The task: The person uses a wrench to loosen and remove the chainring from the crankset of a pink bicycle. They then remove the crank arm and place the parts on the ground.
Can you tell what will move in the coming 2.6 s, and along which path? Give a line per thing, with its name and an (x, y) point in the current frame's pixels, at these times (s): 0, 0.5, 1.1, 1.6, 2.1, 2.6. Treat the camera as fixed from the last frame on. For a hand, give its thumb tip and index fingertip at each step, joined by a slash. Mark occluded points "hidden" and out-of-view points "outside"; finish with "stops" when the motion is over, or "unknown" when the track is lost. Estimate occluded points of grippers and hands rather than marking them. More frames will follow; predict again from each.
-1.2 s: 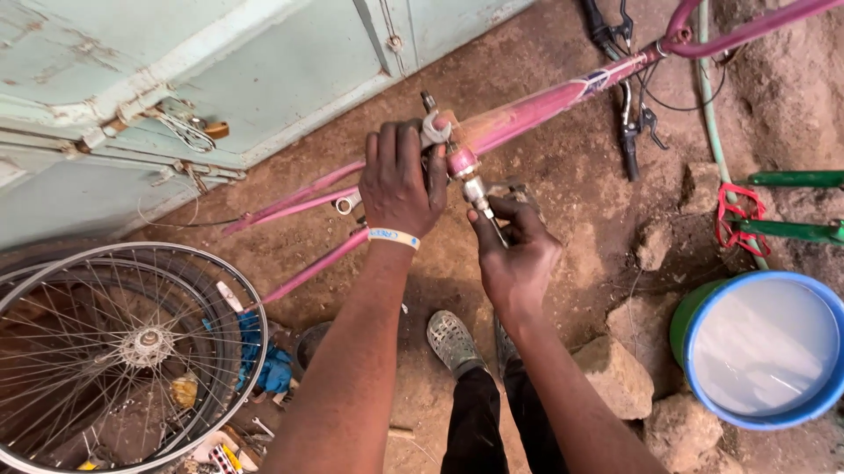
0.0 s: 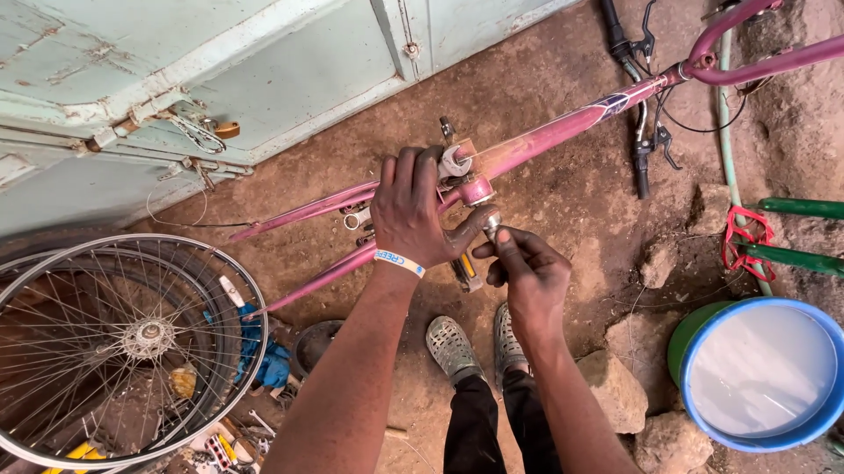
right hand: (498, 234)/(492, 232) (504, 231)/(495, 229) (515, 229)/(498, 235) (498, 238)/(494, 235) (507, 229)/(487, 237) (504, 237)/(490, 240)

